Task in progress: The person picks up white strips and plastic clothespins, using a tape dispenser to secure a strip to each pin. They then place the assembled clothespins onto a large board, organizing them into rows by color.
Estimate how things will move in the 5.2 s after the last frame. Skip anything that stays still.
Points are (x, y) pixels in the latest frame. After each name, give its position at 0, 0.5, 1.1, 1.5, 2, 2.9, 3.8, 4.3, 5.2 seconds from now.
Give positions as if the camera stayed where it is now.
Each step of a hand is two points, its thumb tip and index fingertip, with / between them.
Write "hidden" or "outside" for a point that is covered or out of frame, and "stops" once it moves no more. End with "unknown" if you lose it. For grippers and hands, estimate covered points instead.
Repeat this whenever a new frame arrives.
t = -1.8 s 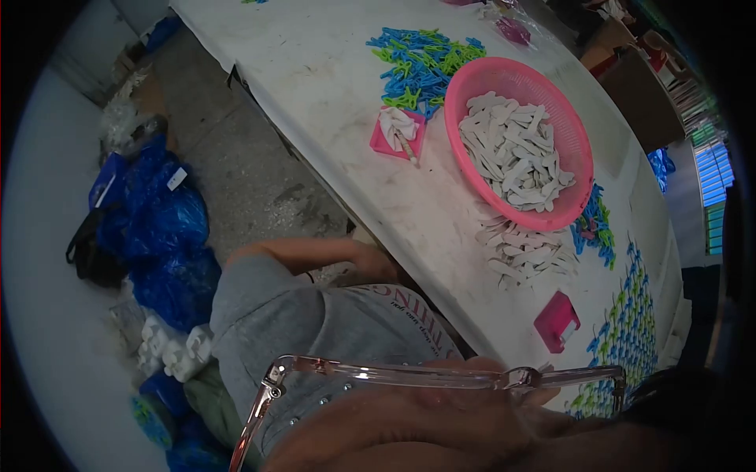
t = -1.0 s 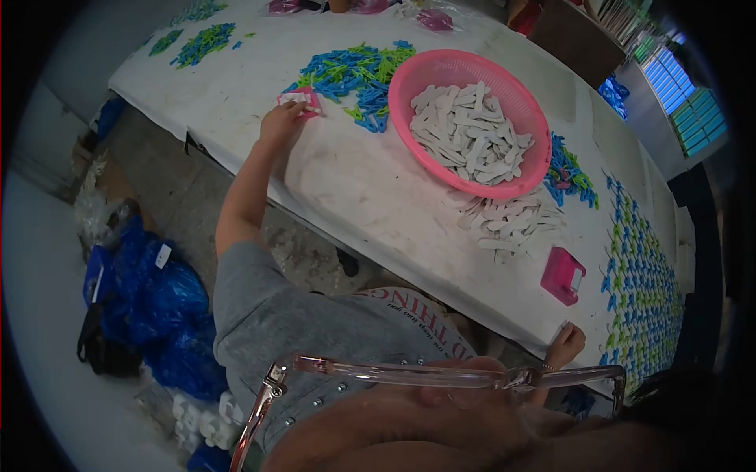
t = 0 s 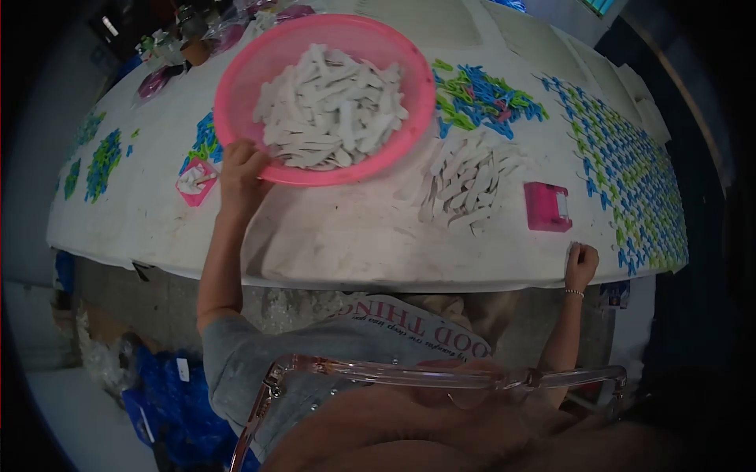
pink basket of white strips: (325, 100) (218, 102) stops
pink roller dispenser: (548, 206) (548, 206) (548, 206) (548, 206) (549, 206) (492, 196) (473, 182) (467, 185) (467, 185)
pile of white strips: (469, 179) (469, 179) (478, 163) (473, 158) (464, 162) (420, 153) (420, 153) (417, 138) (371, 151)
pile of blue and green clothespins: (475, 99) (475, 99) (475, 99) (421, 89) (410, 87) (373, 96) (381, 97) stops
left hand: (275, 167)/(266, 160) (212, 157)/(192, 140) (473, 223)/(487, 209) (491, 226)/(507, 194) (536, 228)/(543, 171) (477, 220)/(482, 159) (463, 203)/(472, 149) (473, 153)/(482, 133) (400, 205)/(410, 182)
right hand: (575, 245)/(578, 252) (576, 249)/(578, 250) (574, 179)/(580, 163) (513, 96)/(525, 93) (506, 97)/(510, 90) (451, 58)/(455, 63) (515, 160)/(520, 156) (525, 150)/(527, 154) (523, 149)/(520, 151)

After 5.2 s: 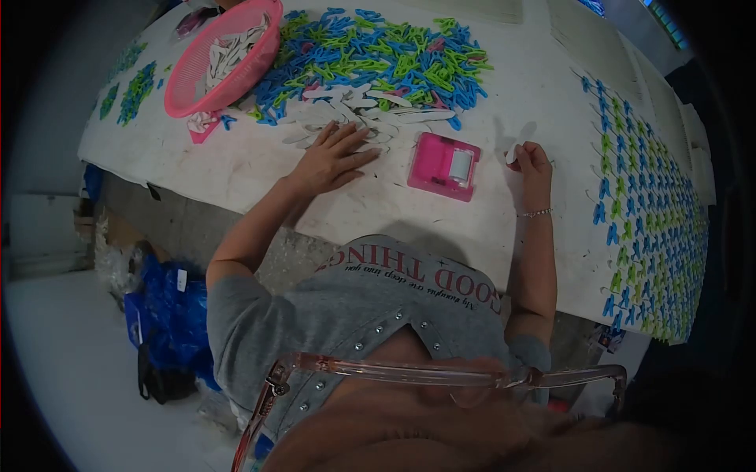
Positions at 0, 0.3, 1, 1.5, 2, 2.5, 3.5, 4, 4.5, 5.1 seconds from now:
white strip: (517, 144) (517, 135) (433, 149) (441, 154) (471, 155) (441, 151) (479, 163) (394, 104) (415, 120) (429, 138)
blue clothespin: hidden hidden hidden hidden hidden hidden hidden (449, 118) (468, 118) (449, 146)
left hand: (360, 174)/(373, 153) (403, 180)/(414, 125) (425, 154)/(434, 132) (419, 156)/(420, 150) (452, 161)/(449, 157) (429, 161)/(431, 140) (459, 169)/(465, 153) (400, 126)/(407, 108) (413, 139)/(417, 115) (423, 158)/(423, 130)
right hand: (519, 145)/(517, 146) (512, 147)/(514, 140) (451, 156)/(452, 148) (465, 167)/(460, 160) (483, 162)/(486, 142) (451, 162)/(453, 140) (497, 178)/(497, 155) (454, 107)/(470, 98) (473, 133)/(481, 116) (458, 161)/(467, 144)

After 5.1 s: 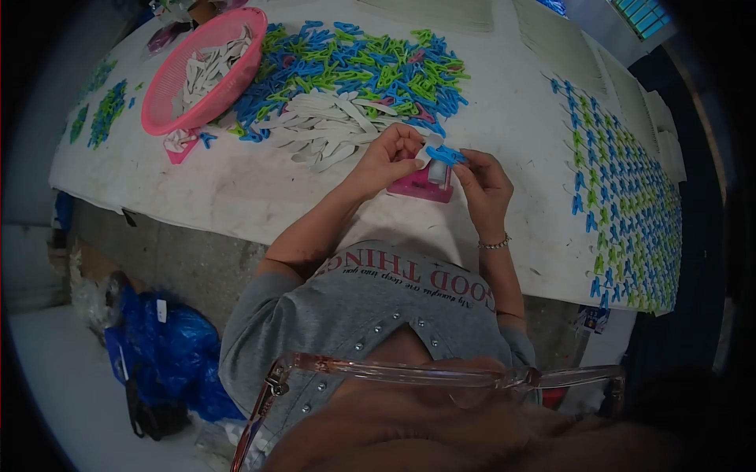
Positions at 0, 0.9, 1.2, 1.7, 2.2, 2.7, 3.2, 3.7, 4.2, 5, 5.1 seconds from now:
white strip: (429, 149) (515, 65) (529, 62) (536, 64) stops
blue clothespin: (445, 155) (522, 69) (531, 63) (538, 65) stops
white strip: hidden hidden hidden hidden hidden (372, 106) (417, 137) (428, 162) (461, 163) hidden hidden
left hand: (421, 167)/(420, 141) (384, 120)/(381, 107) (382, 121)/(379, 108) (385, 120)/(382, 106) (384, 119)/(381, 106) (366, 110)/(363, 106) (409, 137)/(409, 113) (413, 156)/(415, 150) (439, 169)/(436, 165) unknown
right hand: (455, 169)/(462, 152) (523, 70)/(520, 72) (528, 64)/(527, 65) (538, 67)/(531, 66) (509, 76)/(506, 80) (480, 126)/(477, 127) (433, 156)/(432, 147) (440, 169)/(440, 163) (477, 166)/(479, 152) (277, 271)/(258, 226) (312, 281)/(290, 245)

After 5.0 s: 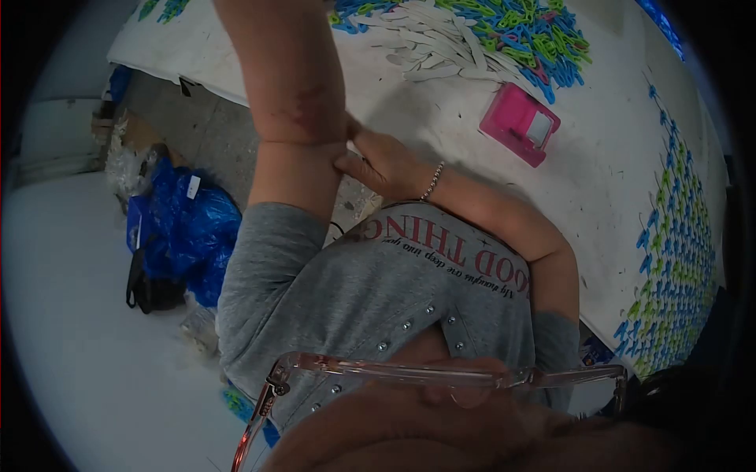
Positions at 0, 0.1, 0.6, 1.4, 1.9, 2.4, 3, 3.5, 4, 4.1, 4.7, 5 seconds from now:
white strip: hidden hidden hidden outside (578, 101) (554, 106) (567, 131) (566, 81) (542, 49) (540, 51) (559, 82) (551, 89)
blue clothespin: hidden hidden hidden hidden hidden hidden hidden (564, 97) (564, 93) (576, 109) (579, 117) (571, 115)
right hand: (328, 162)/(322, 109) (363, 191)/(352, 144) (368, 209)/(359, 172) (477, 120)/(476, 121) (555, 115)/(575, 89) (539, 128)/(547, 109) (568, 148)/(572, 129) (578, 110)/(581, 92) (555, 103)/(562, 93) (570, 101)/(578, 97) (580, 142)/(594, 126) (570, 140)/(585, 123)

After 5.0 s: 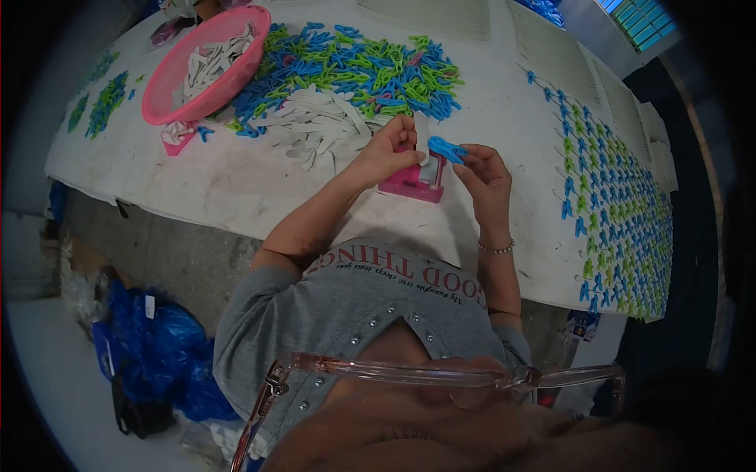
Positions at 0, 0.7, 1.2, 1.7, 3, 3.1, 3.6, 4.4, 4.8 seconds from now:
white strip: (422, 139) (460, 117) (536, 105) (546, 107) (546, 90) stops
blue clothespin: (446, 150) (481, 112) (542, 109) (551, 110) (546, 95) stops
white strip: hidden hidden hidden hidden (427, 149) (425, 154) (429, 167) (435, 159) (427, 161)
left hand: (424, 157)/(421, 134) (419, 157)/(418, 120) (346, 217)/(349, 197) (340, 198)/(345, 192) (405, 147)/(408, 136) (405, 154)/(410, 146) (400, 168)/(404, 162) (427, 169)/(426, 155) (406, 167)/(410, 152)
right hand: (456, 168)/(464, 148) (483, 132)/(486, 125) (543, 110)/(537, 109) (554, 113)/(546, 108) (441, 164)/(440, 157) (437, 166)/(435, 158) (445, 178)/(443, 170) (435, 170)/(441, 148) (438, 175)/(440, 157)

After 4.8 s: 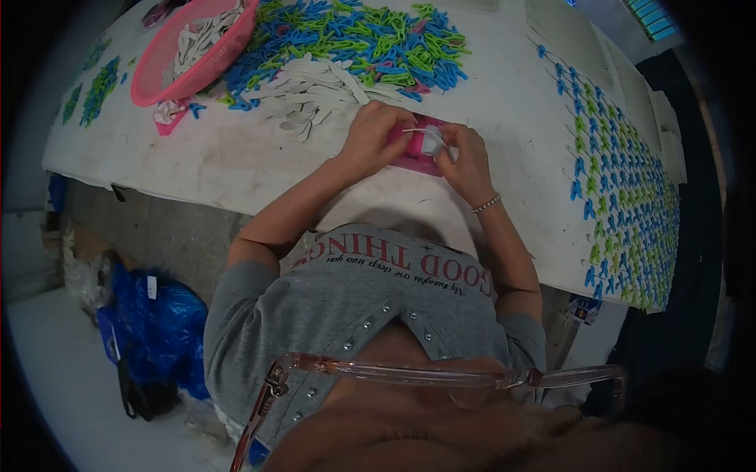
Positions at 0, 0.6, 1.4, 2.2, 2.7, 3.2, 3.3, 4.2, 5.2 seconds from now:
white strip: (430, 133) (467, 143) (413, 91) (418, 103) (489, 60) (538, 62) stops
blue clothespin: hidden hidden (449, 68) (443, 112) (500, 60) (541, 66) stops
left hand: (406, 139)/(411, 124) (447, 146)/(449, 131) (408, 112)/(404, 93) (412, 121)/(411, 100) (370, 83)/(360, 66) (363, 82)/(361, 74) (363, 82)/(361, 75) (364, 89)/(368, 71) (333, 63)/(337, 57)
right hand: (442, 148)/(444, 130) (486, 159)/(485, 138) (448, 89)/(445, 82) (454, 128)/(459, 110) (507, 71)/(502, 71) (540, 69)/(536, 67) (541, 69)/(537, 67) (510, 79)/(502, 86) (469, 121)/(471, 118)

